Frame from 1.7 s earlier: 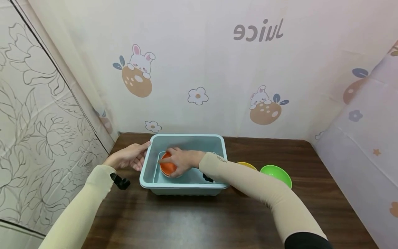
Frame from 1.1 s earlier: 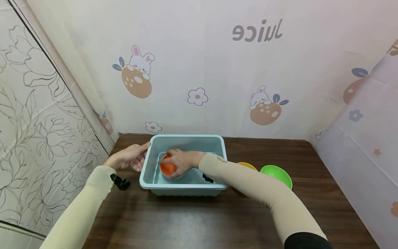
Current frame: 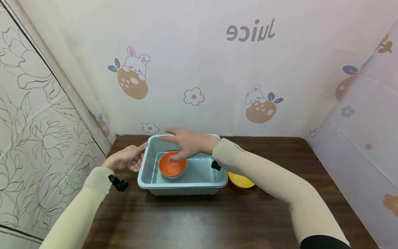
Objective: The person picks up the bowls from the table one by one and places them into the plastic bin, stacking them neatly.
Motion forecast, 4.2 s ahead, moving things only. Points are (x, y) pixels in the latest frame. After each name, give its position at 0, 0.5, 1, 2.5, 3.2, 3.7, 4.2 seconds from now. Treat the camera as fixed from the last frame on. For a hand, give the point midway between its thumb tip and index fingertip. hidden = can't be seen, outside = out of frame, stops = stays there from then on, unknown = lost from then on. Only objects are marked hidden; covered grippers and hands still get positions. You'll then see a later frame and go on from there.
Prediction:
right hand: (168, 150) (194, 135) (227, 128) (260, 150) (265, 168) (268, 174) (269, 174)

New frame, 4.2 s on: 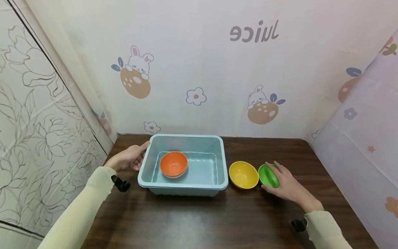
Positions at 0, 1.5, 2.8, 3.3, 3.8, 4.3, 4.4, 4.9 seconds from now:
green bowl: (272, 177) (273, 174) (264, 150) (254, 138) (237, 134) (222, 134) (218, 135) (200, 137)
right hand: (270, 175) (270, 175) (261, 151) (251, 141) (234, 138) (218, 139) (215, 139) (197, 143)

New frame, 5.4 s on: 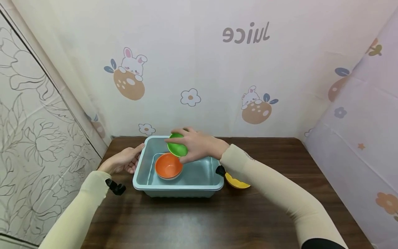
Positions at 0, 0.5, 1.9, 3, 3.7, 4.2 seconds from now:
green bowl: (180, 145) (170, 150) (166, 164) stops
right hand: (177, 151) (168, 156) (163, 171) (166, 156) (217, 134) (235, 142)

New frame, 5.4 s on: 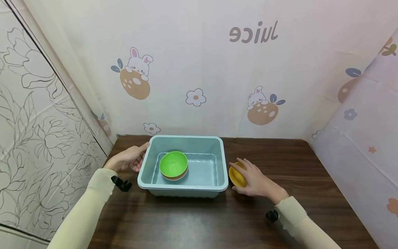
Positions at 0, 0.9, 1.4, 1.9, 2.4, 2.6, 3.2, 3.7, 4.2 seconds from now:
yellow bowl: (243, 176) (242, 175) (241, 173) (242, 165) (242, 151) (242, 147) (236, 137) (231, 134) (217, 132)
right hand: (238, 176) (239, 178) (238, 177) (240, 168) (240, 156) (240, 151) (233, 141) (228, 136) (213, 136)

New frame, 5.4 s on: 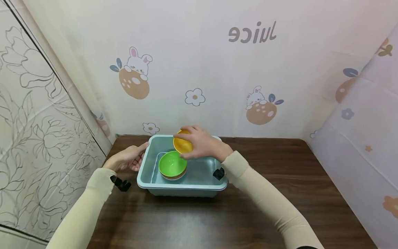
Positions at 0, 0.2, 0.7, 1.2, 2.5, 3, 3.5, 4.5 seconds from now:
yellow bowl: (185, 142) (182, 145) (174, 152) (171, 158) (171, 164) stops
right hand: (182, 147) (179, 150) (171, 158) (168, 164) (167, 170) (163, 165) (163, 154) (221, 134)

